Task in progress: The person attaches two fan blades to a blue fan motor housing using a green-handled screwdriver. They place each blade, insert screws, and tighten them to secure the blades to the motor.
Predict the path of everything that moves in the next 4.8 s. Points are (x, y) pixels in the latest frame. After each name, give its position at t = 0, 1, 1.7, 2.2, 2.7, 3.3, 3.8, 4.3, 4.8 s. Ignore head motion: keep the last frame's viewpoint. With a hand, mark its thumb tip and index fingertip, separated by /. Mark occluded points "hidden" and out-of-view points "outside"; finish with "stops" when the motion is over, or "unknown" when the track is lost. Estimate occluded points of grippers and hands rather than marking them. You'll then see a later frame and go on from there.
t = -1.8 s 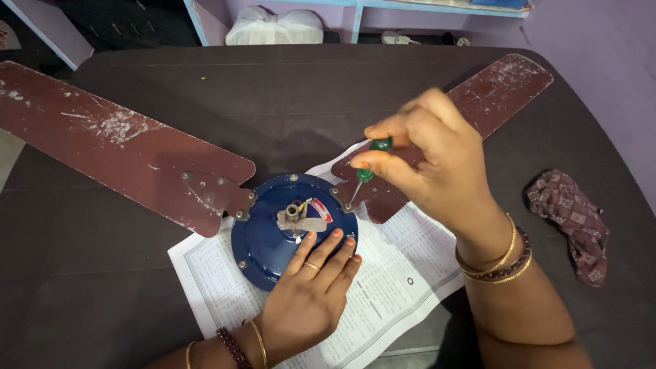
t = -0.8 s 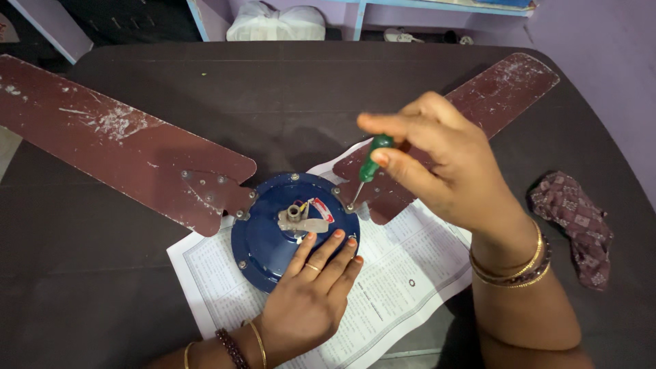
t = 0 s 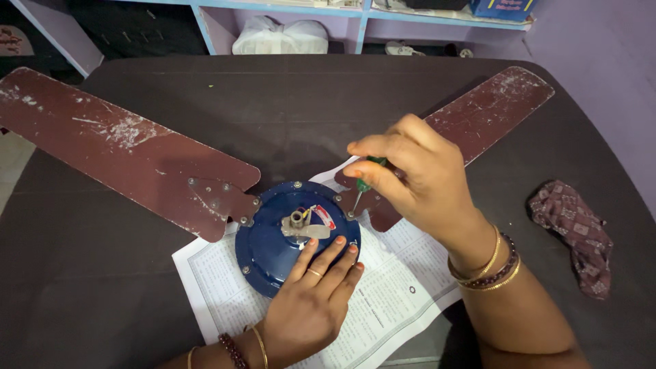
green-handled screwdriver: (365, 181) (363, 181) (363, 177) (359, 182) (373, 168) (368, 165) (364, 163) (368, 163) (363, 165)
left hand: (345, 299)/(356, 265) (344, 298)/(357, 264) (343, 294)/(354, 263) (330, 286)/(347, 254) (337, 285)/(350, 251) (349, 292)/(352, 251) (354, 287)/(356, 245) (343, 270)/(341, 227) (341, 270)/(338, 226)
right hand: (351, 172)/(353, 146) (346, 182)/(352, 149) (375, 170)/(365, 141) (351, 183)/(351, 152) (357, 159)/(374, 136) (378, 152)/(361, 120) (351, 165)/(366, 131) (378, 153)/(374, 124) (363, 161)/(361, 128)

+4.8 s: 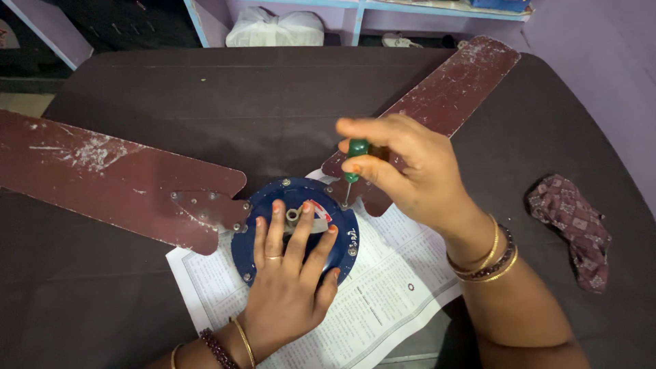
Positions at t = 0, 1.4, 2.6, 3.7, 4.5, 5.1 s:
right hand: (354, 165)/(351, 130) (362, 158)/(356, 121) (359, 165)/(343, 126) (351, 155)/(356, 121) (371, 163)/(353, 119) (356, 157)/(346, 129)

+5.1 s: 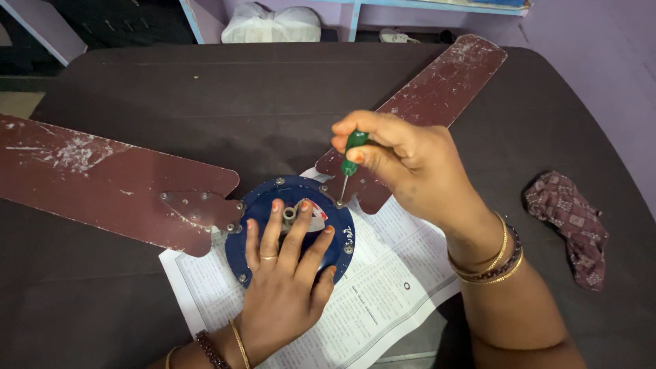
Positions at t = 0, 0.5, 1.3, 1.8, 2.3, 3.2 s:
green-handled screwdriver: (351, 164) (354, 158) (359, 175) (363, 186) (364, 171) (350, 170)
right hand: (352, 155)/(342, 127) (357, 141)/(350, 114) (391, 141)/(390, 176) (369, 165)/(372, 182) (348, 146)/(351, 109) (338, 161)/(345, 130)

